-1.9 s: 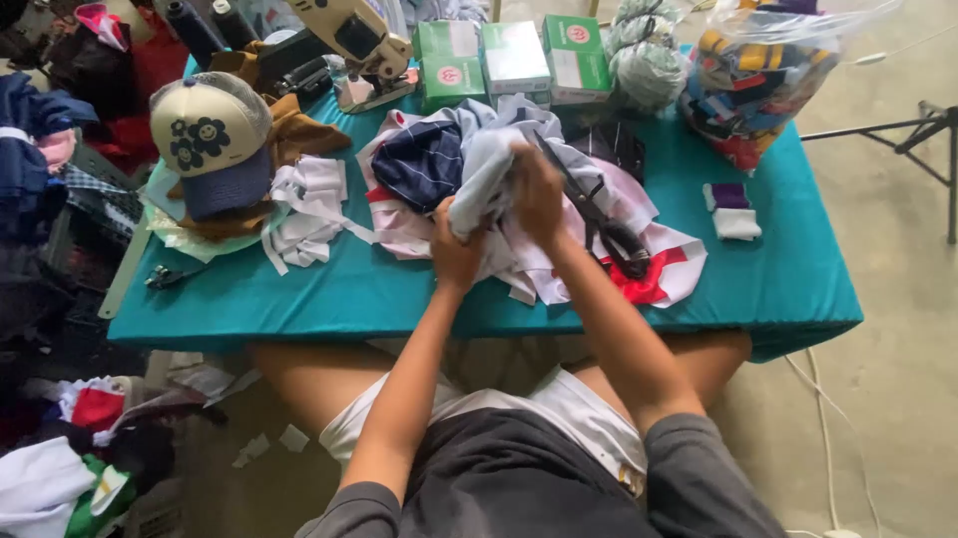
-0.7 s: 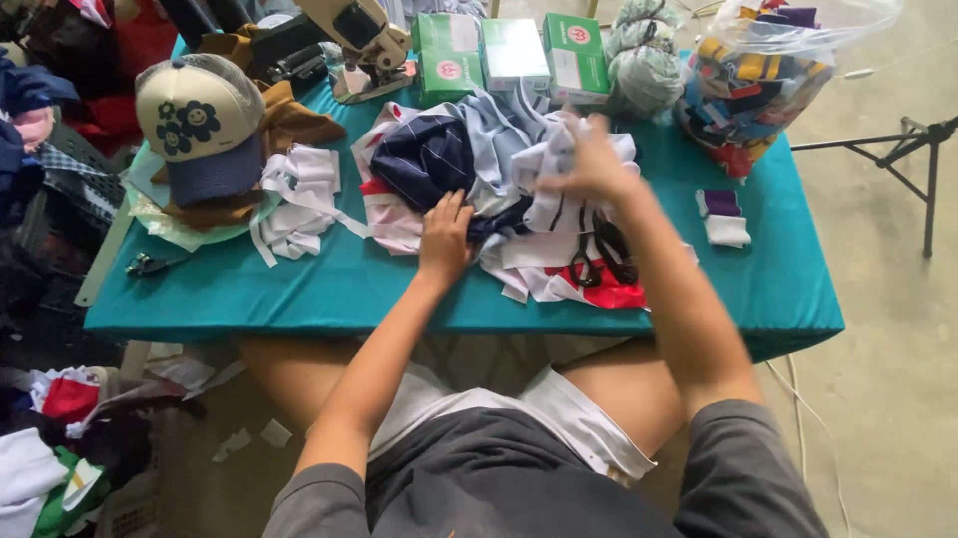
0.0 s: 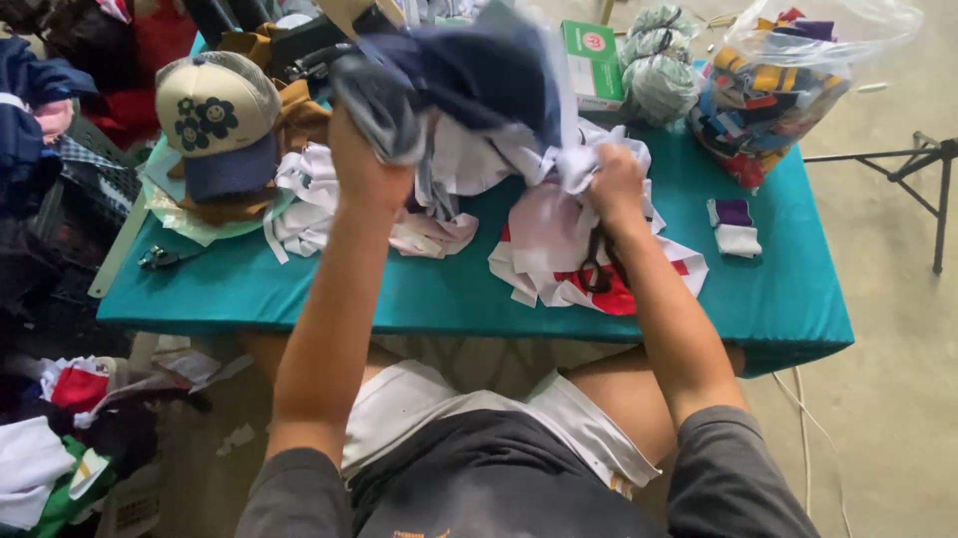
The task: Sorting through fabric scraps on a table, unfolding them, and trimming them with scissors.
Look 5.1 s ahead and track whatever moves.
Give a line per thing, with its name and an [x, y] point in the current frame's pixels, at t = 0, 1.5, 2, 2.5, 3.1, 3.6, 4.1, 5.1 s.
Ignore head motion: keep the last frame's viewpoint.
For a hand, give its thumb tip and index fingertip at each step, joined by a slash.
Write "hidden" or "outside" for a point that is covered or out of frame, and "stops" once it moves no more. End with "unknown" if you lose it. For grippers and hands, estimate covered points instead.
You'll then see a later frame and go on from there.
black pinstriped fabric with white border: [591, 161] [585, 162] [486, 235] [562, 117] [555, 67] [522, 89] [471, 178] [427, 172]
navy pinstriped fabric: [457, 82] [429, 203] [378, 184] [400, 178] [457, 174] [455, 186] hidden hidden
white fabric with black stripes: hidden [553, 138] [592, 159] [592, 159] [592, 159] [592, 159] [578, 157] [501, 208]
light blue fabric: [472, 157] [514, 126] stops
left hand: [365, 116]/[352, 103] [543, 299]/[545, 287] [410, 224]/[393, 198] [414, 207]/[401, 188] [480, 212]/[468, 185] [537, 225]/[522, 217] [507, 237]/[493, 225] [470, 238]/[460, 240]
right hand: [604, 169]/[596, 154] [538, 183]/[584, 122] [499, 251]/[489, 233] [600, 107]/[600, 95] [552, 114]/[546, 101] [534, 192]/[516, 176] [603, 151]/[641, 116] [550, 183]/[548, 155]

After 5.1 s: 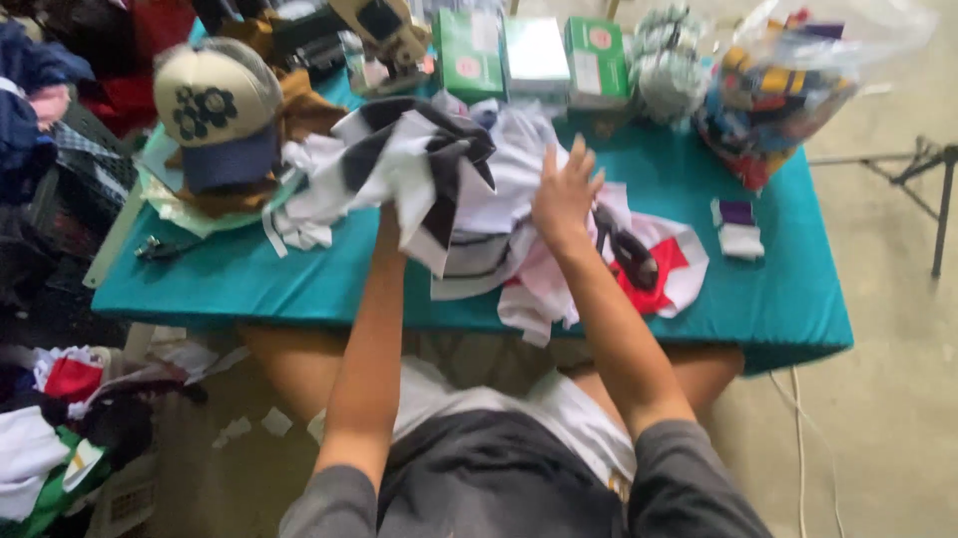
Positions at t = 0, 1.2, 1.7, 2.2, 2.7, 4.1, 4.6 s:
black pinstriped fabric with white border: [427, 164] [455, 214] [452, 215] [445, 215] [478, 199] [505, 178] [549, 214]
large black scissors: [623, 244] [611, 186] [642, 84] [612, 184] [658, 202] [682, 271] [682, 271]
red, pink and white fabric: [606, 272] [610, 261] [646, 151] [577, 235] [591, 305] stops
white fabric with black stripes: [501, 202] [479, 276] stops
left hand: [469, 232]/[459, 234] [489, 256]/[471, 243] [492, 257]/[473, 239] [494, 260]/[472, 239] [524, 248]/[498, 220] [541, 222]/[515, 197] [443, 185]/[388, 177]
right hand: [551, 178]/[551, 150] [597, 190]/[605, 200] [601, 84]/[605, 69] [595, 162]/[593, 182] [641, 217]/[666, 212] [575, 201]/[601, 152] [619, 200]/[613, 188]

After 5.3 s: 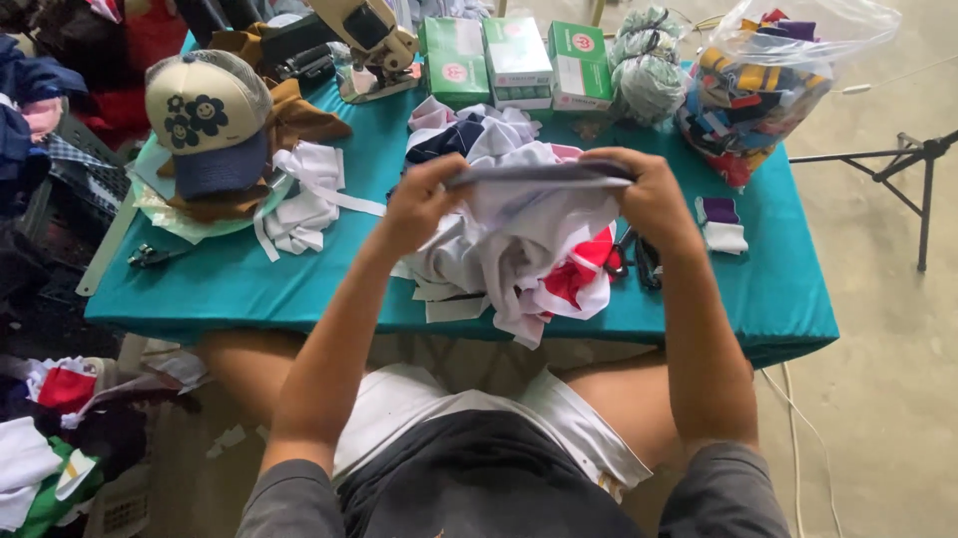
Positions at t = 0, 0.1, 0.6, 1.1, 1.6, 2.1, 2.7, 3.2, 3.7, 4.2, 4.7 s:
black pinstriped fabric with white border: [531, 202] [524, 194] [517, 172] [478, 144] [513, 212] [581, 185] [521, 229] [527, 228] [544, 123] [503, 140] [506, 178]
left hand: [470, 191]/[477, 195] [446, 164]/[456, 166] [386, 96]/[396, 92] [176, 50]/[205, 26] [452, 137]/[472, 154] [464, 216]/[463, 194] [448, 211]/[431, 183] [359, 211]/[380, 198] [352, 76]/[357, 51] [337, 195]/[352, 197] [337, 272]/[335, 271]
right hand: [620, 195]/[583, 162] [625, 184]/[589, 154] [635, 169]/[627, 159] [714, 152]/[698, 129] [593, 214]/[608, 138] [698, 130]/[683, 137] [623, 262]/[634, 239] [695, 241]/[697, 206] [783, 50]/[776, 23] [686, 233]/[694, 205] [692, 270]/[698, 259]

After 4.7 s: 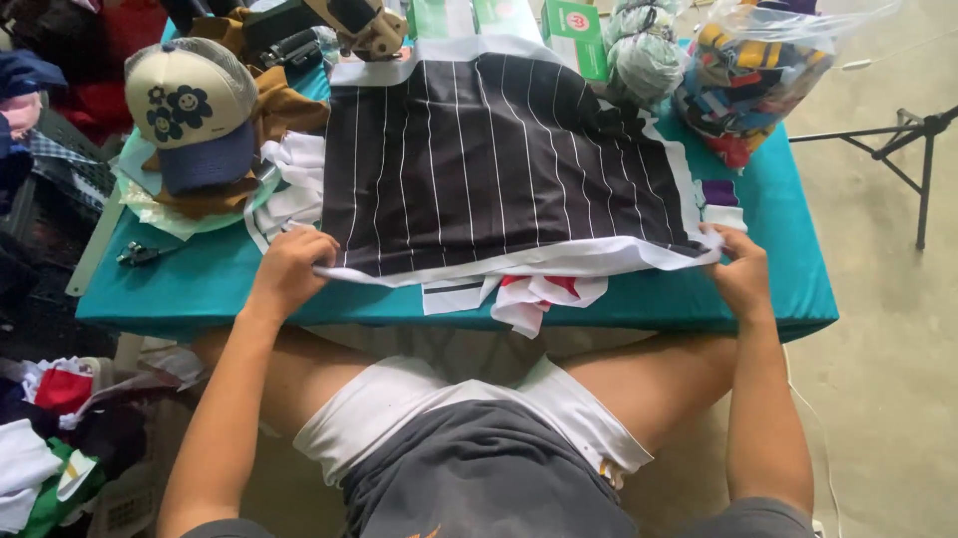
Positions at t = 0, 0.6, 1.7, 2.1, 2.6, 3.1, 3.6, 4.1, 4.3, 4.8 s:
black pinstriped fabric with white border: [501, 164] [503, 167] [500, 164] [516, 120] [491, 136] [481, 163] [497, 144] [534, 150] stops
left hand: [331, 266]/[329, 265] [289, 244]/[296, 239] [335, 206]/[328, 193] [371, 150]/[370, 133] [448, 215]/[406, 202] [419, 231]/[419, 227] [419, 162]/[422, 165] [521, 183]/[517, 188] [439, 160]/[436, 176] [409, 142]/[399, 140]
right hand: [692, 255]/[699, 243] [705, 291]/[721, 289] [685, 237]/[674, 217] [670, 181]/[688, 169] [551, 186]/[544, 163] [551, 185]/[561, 169] [605, 126]/[599, 122] [628, 150]/[646, 127] [532, 160]/[550, 146] [520, 123]/[518, 116]

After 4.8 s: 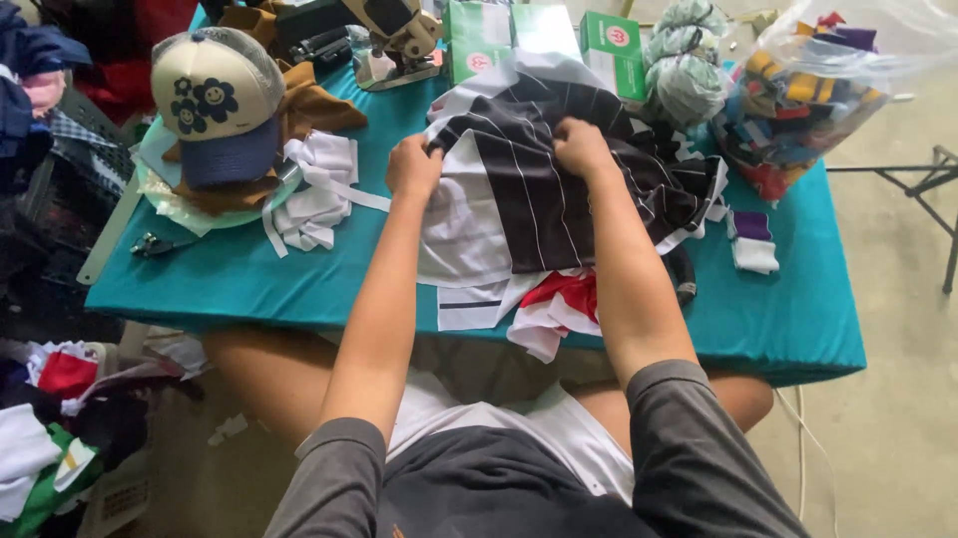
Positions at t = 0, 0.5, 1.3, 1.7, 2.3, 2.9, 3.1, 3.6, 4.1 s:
black pinstriped fabric with white border: [561, 172] [559, 177] [597, 176] [597, 168] [573, 149] [587, 143] [596, 147] [586, 171] [592, 161]
left hand: [440, 151]/[430, 149] [442, 121]/[440, 115] [542, 217]/[525, 221] [504, 153]/[501, 162] [483, 163]/[497, 145] [509, 173]/[458, 135] [511, 167]/[471, 130] [542, 265]/[483, 203] [546, 176]/[529, 141]
right hand: [554, 139]/[553, 132] [609, 123]/[607, 132] [566, 205]/[573, 194] [548, 241]/[573, 195] [652, 191]/[666, 169] [676, 182]/[694, 156] [660, 252]/[679, 253] [590, 253]/[588, 215] [606, 216]/[582, 204]

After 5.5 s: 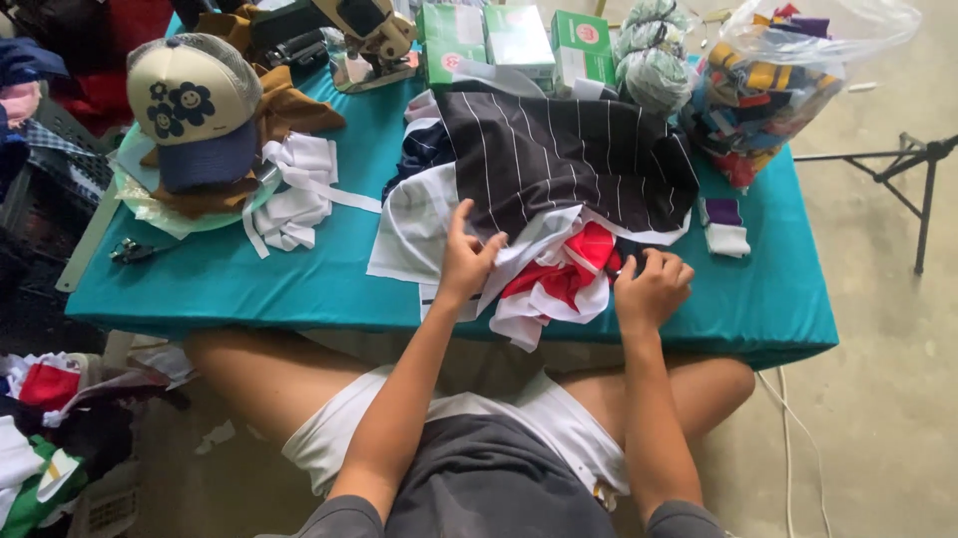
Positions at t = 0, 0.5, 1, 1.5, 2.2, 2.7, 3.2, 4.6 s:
black pinstriped fabric with white border: [561, 161] [560, 162] [560, 159] [564, 133] [558, 144] stops
large black scissors: [632, 257] [632, 257] [632, 257] [632, 257] [642, 243] [649, 278] [608, 343] [526, 323]
left hand: [502, 239]/[469, 203] [488, 172]/[480, 171] [475, 119]/[478, 120] [491, 103]/[475, 65] [494, 204]/[460, 172] [485, 175]/[479, 183] [498, 159]/[493, 175] [493, 140]/[496, 162]
right hand: [630, 265]/[645, 258] [623, 217]/[645, 207] [635, 206]/[649, 200] [639, 180]/[658, 164] [617, 256]/[643, 255] [660, 238]/[635, 260] [580, 358]/[586, 355] [534, 325]/[517, 331]

